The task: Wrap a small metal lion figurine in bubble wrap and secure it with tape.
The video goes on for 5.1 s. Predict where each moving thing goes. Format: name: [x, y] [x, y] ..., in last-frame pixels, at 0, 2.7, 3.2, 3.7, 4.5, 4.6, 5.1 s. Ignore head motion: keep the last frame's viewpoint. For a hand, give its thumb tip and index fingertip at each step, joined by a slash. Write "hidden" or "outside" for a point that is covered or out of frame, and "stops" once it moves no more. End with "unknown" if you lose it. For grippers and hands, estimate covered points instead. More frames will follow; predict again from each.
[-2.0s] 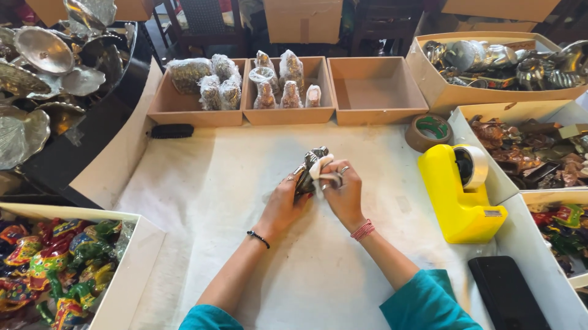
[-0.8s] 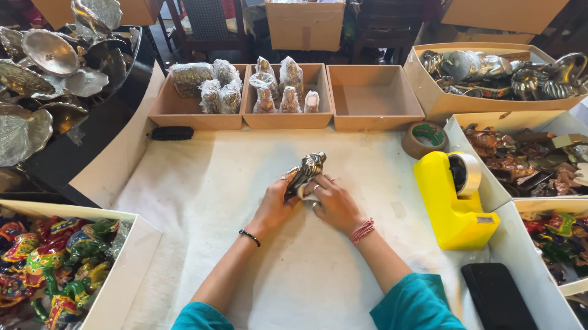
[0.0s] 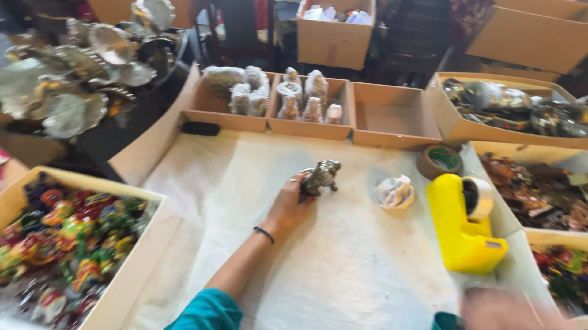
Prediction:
bubble wrap sheet: hidden hidden outside [324, 213] [303, 193] [310, 184] [316, 197]
left hand: [313, 197]/[308, 172] outside outside [305, 194]/[328, 193] [265, 186]/[284, 178] [256, 184]/[275, 176] [240, 185]/[243, 179]

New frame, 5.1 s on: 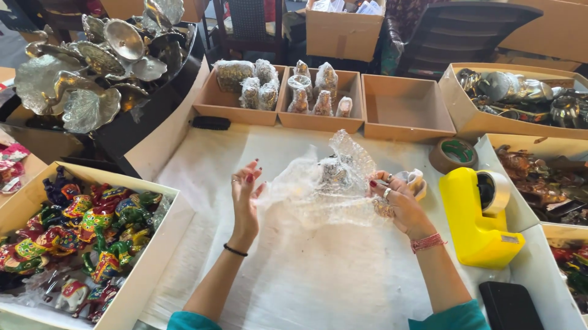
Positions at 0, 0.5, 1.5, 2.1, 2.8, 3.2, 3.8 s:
bubble wrap sheet: [323, 188] [333, 207] [345, 236] [347, 228] [339, 240] [330, 244] [338, 229]
left hand: [249, 176]/[251, 171] [306, 210]/[290, 196] unknown
right hand: [375, 184]/[374, 177] [371, 189]/[367, 189] [366, 208]/[360, 209] [365, 202]/[359, 202] [354, 215]/[351, 210] [331, 224]/[336, 199] [307, 258]/[306, 250]

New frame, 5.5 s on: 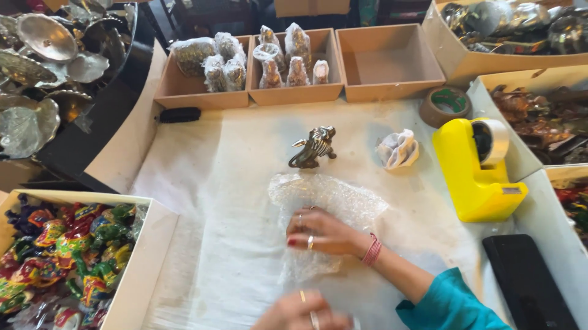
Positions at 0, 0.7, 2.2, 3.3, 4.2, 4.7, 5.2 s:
bubble wrap sheet: [323, 220] [327, 221] [308, 205] [309, 216] [311, 218] [306, 217] [302, 218]
right hand: [291, 244]/[294, 237] [297, 237]/[297, 231] [353, 182]/[352, 168] [354, 176]/[343, 164] [361, 165]/[363, 155] [356, 191]/[355, 173] [352, 183]/[356, 181]

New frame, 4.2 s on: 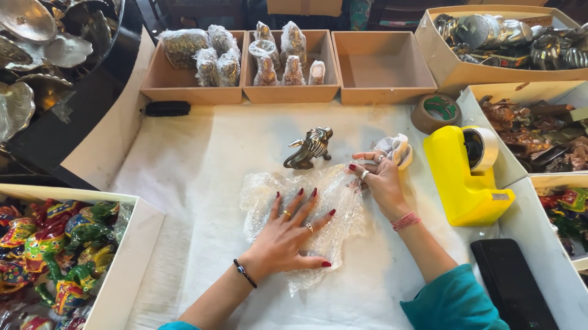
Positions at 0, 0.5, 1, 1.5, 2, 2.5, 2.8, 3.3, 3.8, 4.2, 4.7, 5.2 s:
metal lion figurine: [310, 148] [310, 148] [310, 148] [310, 148] [310, 148] [310, 148] [310, 148] [310, 148] [316, 140] [335, 159] [309, 180] [310, 180]
bubble wrap sheet: [303, 220] [298, 219] [294, 220] [281, 236] [277, 239] [276, 234] [273, 206] [281, 213] [291, 193] [301, 204] [291, 196] [286, 189]
left hand: [328, 265]/[332, 211] [327, 265]/[324, 205] [310, 277]/[317, 212] [312, 223]/[306, 205] [297, 210]/[302, 214] [292, 205]/[296, 205] [305, 218]/[291, 191] [324, 254]/[320, 203] [358, 213]/[334, 171] [326, 220]/[302, 171] [327, 217]/[273, 168] [343, 242]/[330, 217]
right hand: [354, 166]/[355, 157] [348, 193]/[347, 175] [345, 185]/[348, 183] [311, 211]/[306, 210] [316, 210]/[305, 202] [314, 199]/[309, 199] [340, 187]/[337, 184] [318, 161]/[326, 122] [320, 145]/[325, 134] [346, 149]/[348, 146] [317, 167]/[328, 168] [314, 179]/[336, 176]

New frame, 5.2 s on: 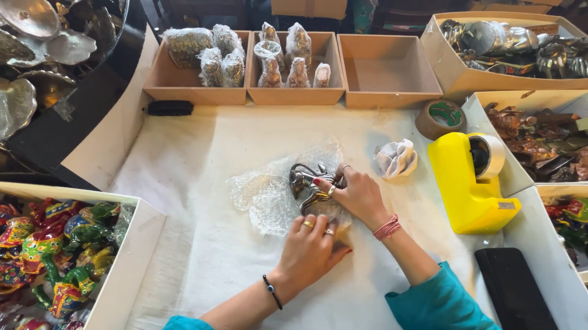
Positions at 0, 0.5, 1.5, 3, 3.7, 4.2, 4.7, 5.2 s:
metal lion figurine: [313, 185] [314, 188] [307, 188] [316, 197] stops
bubble wrap sheet: [289, 194] [291, 199] [298, 218] [297, 211] [296, 204] [295, 201] [291, 200] [289, 201]
left hand: [346, 250]/[334, 224] [348, 255]/[339, 252] [292, 248]/[295, 235] [316, 263]/[331, 253] [320, 230]/[324, 230] [313, 197]/[314, 200] [330, 200]/[326, 195] [324, 198]/[326, 193]
right hand: [317, 184]/[339, 182] [319, 195]/[334, 179] [313, 210]/[311, 176] [337, 226]/[339, 214] [351, 200]/[330, 196] [347, 197]/[344, 200] [344, 188]/[337, 189] [346, 187]/[336, 186]

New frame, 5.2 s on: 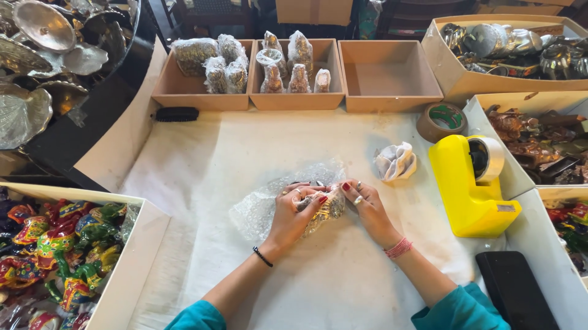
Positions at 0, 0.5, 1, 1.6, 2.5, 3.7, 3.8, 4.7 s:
left hand: [322, 200]/[324, 194] [323, 198]/[317, 199] [315, 193]/[305, 186] [330, 228]/[338, 192] [334, 230]/[336, 193] [324, 221]/[333, 202] stops
right hand: [344, 189]/[335, 188] [335, 190]/[332, 190] [333, 189]/[331, 186] [353, 184]/[344, 182] [351, 191]/[351, 184] [343, 189]/[344, 175] [344, 177]/[343, 169] [327, 181]/[328, 181]

